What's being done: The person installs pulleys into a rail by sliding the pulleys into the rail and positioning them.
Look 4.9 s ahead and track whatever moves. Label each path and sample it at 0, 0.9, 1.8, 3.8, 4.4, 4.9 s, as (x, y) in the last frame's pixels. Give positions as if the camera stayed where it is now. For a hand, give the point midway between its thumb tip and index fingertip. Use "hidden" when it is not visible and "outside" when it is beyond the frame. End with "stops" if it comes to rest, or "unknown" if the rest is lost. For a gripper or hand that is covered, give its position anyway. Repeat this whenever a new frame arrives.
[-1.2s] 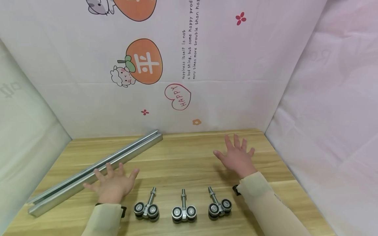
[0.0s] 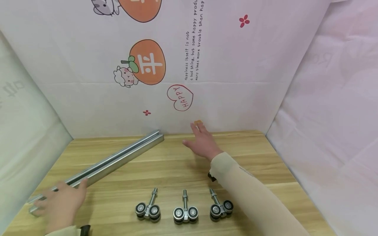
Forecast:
long metal channel rail: (100, 170) (100, 170) (100, 170) (102, 170) (106, 170) (110, 169)
left hand: (76, 180) (69, 194) (67, 196) (58, 197) (61, 198) (70, 195)
right hand: (191, 132) (176, 134) (169, 137) (163, 138) (163, 140) (170, 142)

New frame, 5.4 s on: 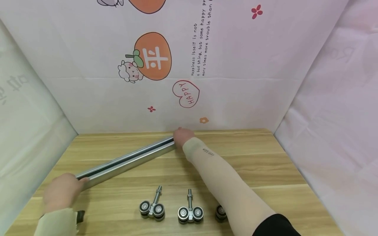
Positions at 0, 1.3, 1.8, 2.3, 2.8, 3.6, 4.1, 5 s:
long metal channel rail: (125, 163) (155, 153) (161, 152) (165, 154) (168, 159) stops
left hand: (87, 185) (117, 163) (124, 162) (127, 159) (127, 161) (127, 162) (121, 161) (120, 159)
right hand: (182, 140) (206, 143) (212, 146) (217, 151) (222, 156) (222, 158) (223, 159) (224, 174)

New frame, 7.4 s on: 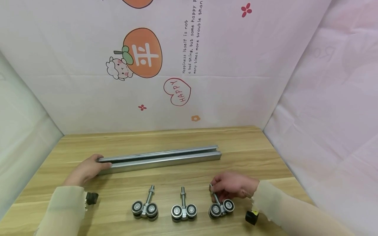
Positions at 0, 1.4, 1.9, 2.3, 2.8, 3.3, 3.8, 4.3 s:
four-wheel pulley with bolt: (220, 205) (218, 192) (217, 188) (215, 186) (215, 187) (215, 186) (216, 186) (219, 181)
right hand: (214, 191) (216, 176) (217, 172) (216, 171) (218, 176) (218, 180) (219, 179) (224, 174)

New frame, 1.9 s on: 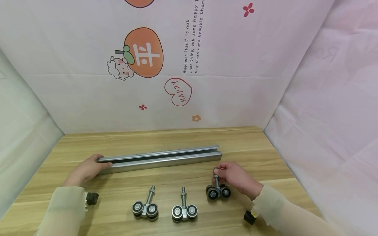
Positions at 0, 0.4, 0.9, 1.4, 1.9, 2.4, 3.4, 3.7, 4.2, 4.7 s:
four-wheel pulley with bolt: (218, 189) (216, 186) (216, 187) (215, 187) (216, 186) (220, 182) (228, 171) (231, 169) (238, 163) (243, 158)
right hand: (218, 173) (217, 172) (218, 177) (219, 180) (220, 179) (225, 174) (233, 164) (237, 161) (243, 155) (248, 150)

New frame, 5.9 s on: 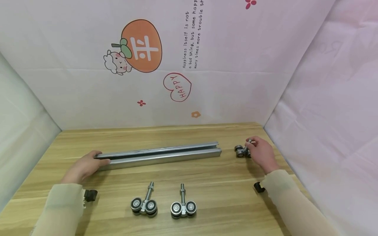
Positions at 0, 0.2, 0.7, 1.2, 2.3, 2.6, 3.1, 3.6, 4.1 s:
four-wheel pulley with bolt: (243, 150) (243, 150) (240, 150) (239, 151) (235, 152) (234, 152) (233, 153) (228, 152) (226, 151)
left hand: (109, 155) (109, 155) (111, 154) (116, 154) stops
right hand: (250, 141) (250, 141) (247, 142) (246, 142) (241, 142) (238, 143) (237, 143) (232, 144) (230, 145)

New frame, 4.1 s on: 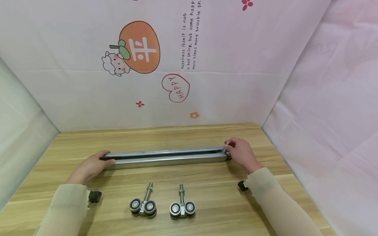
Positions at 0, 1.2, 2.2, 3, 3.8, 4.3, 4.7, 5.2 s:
four-wheel pulley with bolt: (225, 151) (215, 150) (204, 149) (194, 149) (191, 149) (184, 148) (177, 149) (169, 148)
right hand: (229, 145) (218, 146) (207, 148) (196, 147) (194, 147) (187, 148) (181, 149) (173, 150)

